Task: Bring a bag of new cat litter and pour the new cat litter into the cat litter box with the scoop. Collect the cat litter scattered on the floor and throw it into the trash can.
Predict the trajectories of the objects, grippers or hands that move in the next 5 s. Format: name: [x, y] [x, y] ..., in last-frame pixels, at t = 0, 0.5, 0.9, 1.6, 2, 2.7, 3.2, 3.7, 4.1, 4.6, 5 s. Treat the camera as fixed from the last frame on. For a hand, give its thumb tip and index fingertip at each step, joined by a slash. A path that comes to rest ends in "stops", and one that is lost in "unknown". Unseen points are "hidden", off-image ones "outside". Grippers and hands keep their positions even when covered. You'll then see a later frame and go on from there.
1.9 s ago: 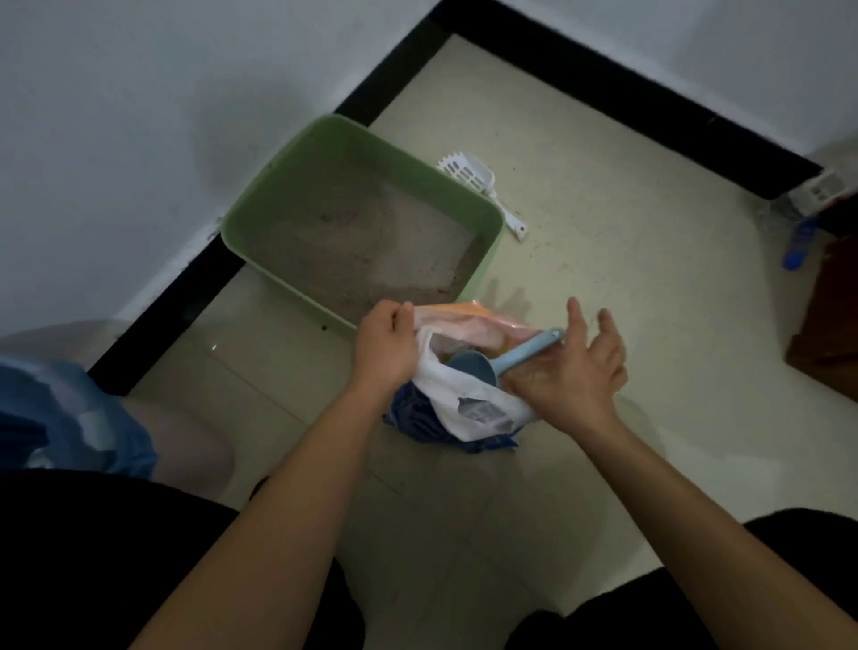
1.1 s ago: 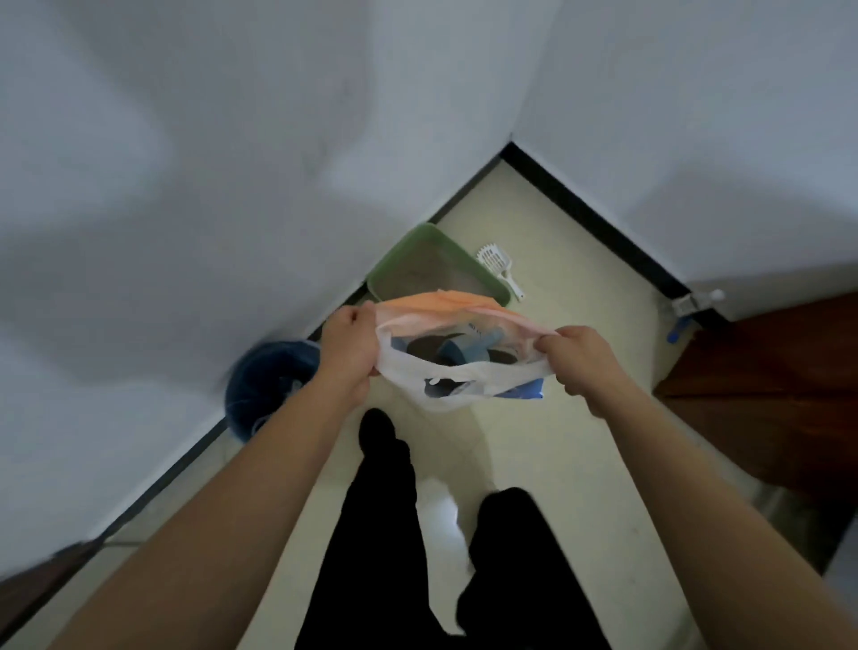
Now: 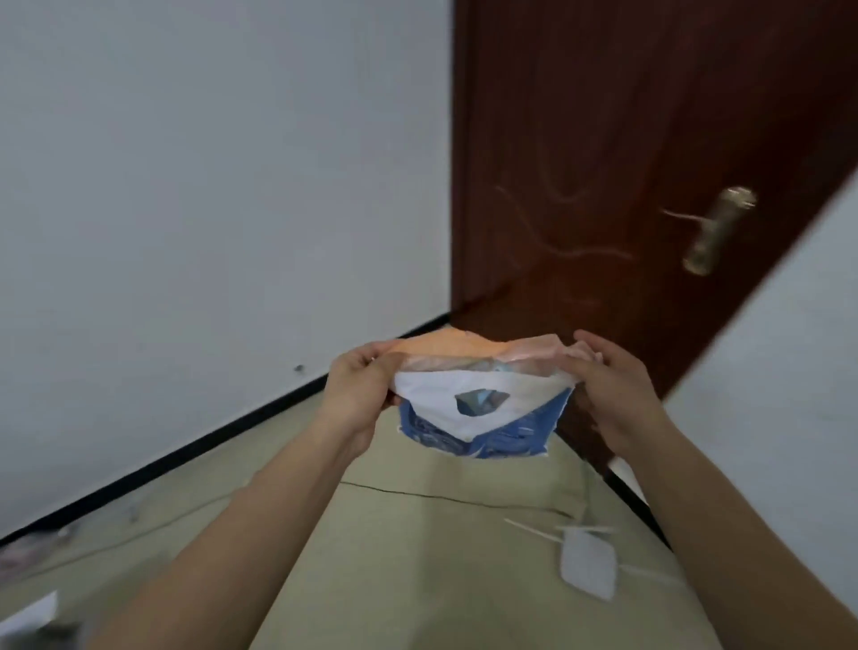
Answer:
blue and white cat litter bag: [480, 394] [196, 308] [94, 368] [96, 452] [70, 430] hidden hidden hidden hidden hidden hidden
light blue scoop: hidden hidden hidden [93, 451] [67, 425] hidden hidden hidden hidden hidden hidden
left hand: [400, 357]/[413, 352] [95, 321]/[100, 317] [3, 397]/outside [56, 473]/[56, 467] [34, 427]/[31, 425] [317, 372]/[335, 322] outside outside outside outside outside
right hand: [555, 355]/[566, 335] [257, 258]/[249, 256] [148, 321]/[137, 317] [130, 431]/[153, 426] [122, 391]/[128, 383] [415, 481]/[466, 443] unknown

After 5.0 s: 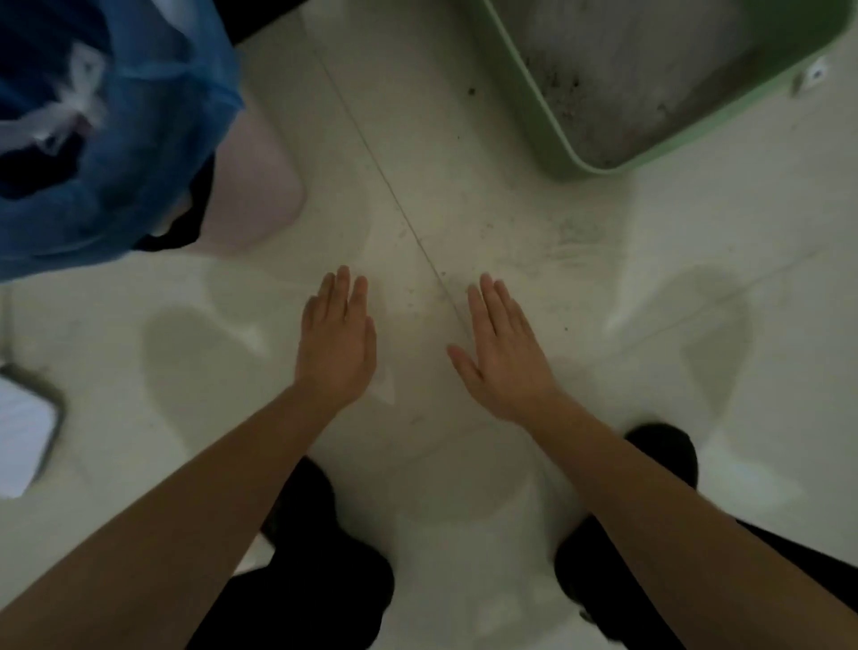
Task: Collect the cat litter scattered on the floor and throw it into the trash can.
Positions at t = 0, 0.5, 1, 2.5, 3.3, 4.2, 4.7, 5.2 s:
loose cat litter granules: [449, 279] [449, 279] [430, 281] [438, 295] [433, 296] [454, 316] [438, 317] [434, 307]
left hand: [365, 319]/[356, 280] [367, 227]/[358, 203] [378, 212]/[363, 177] [333, 285]/[320, 237] [341, 295]/[317, 244] [446, 319]/[455, 269] [344, 297]/[343, 263] [366, 306]/[370, 279]
right hand: [454, 344]/[478, 290] [431, 143]/[456, 100] [456, 315]/[451, 276] [426, 384]/[412, 320] [415, 336]/[433, 262] [504, 320]/[520, 253] [437, 341]/[432, 280] [437, 312]/[433, 305]

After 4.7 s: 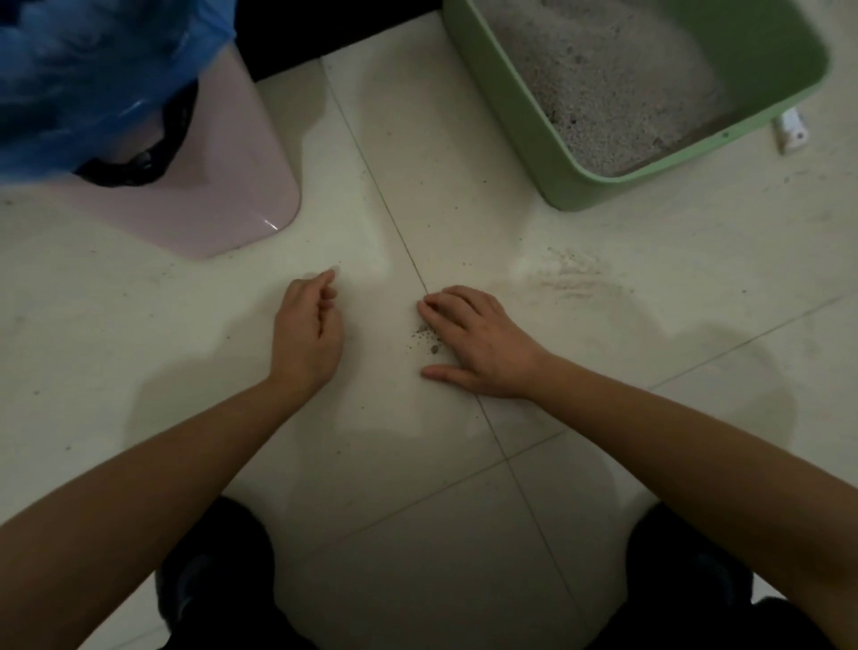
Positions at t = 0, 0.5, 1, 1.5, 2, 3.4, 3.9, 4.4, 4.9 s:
loose cat litter granules: [428, 339] [424, 329] [434, 325] [447, 329] [333, 40] [429, 335] [424, 337] [416, 335] [409, 334]
left hand: [325, 305]/[329, 271] [348, 317]/[357, 293] [426, 330]/[414, 307] [443, 329]/[434, 335] outside/[236, 22] [386, 338]/[386, 322] [354, 341]/[360, 312] [356, 333]/[360, 309] [337, 317]/[342, 296]
right hand: [425, 364]/[425, 300] [427, 333]/[423, 327] [493, 283]/[490, 282] [493, 286]/[489, 286] [391, 59]/[387, 65] [462, 327]/[469, 300] [439, 372]/[443, 320] [416, 345]/[417, 331] [415, 334]/[420, 333]

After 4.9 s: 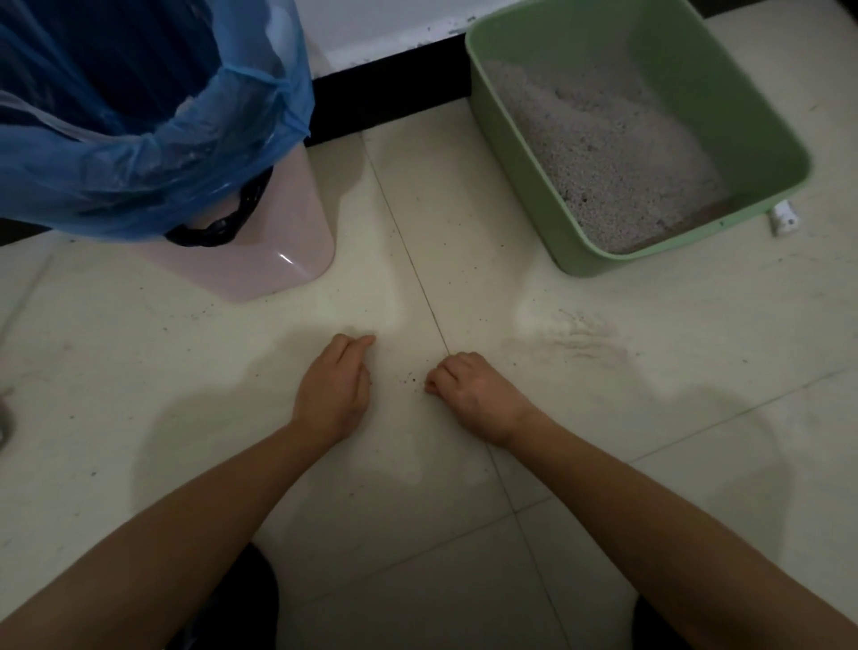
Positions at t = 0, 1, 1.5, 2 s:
loose cat litter granules: [426, 383] [480, 232] outside outside
left hand: [361, 363]/[366, 343] [456, 378]/[448, 384] outside [68, 58]/[63, 70]
right hand: [433, 383]/[437, 382] [474, 230]/[474, 234] outside outside

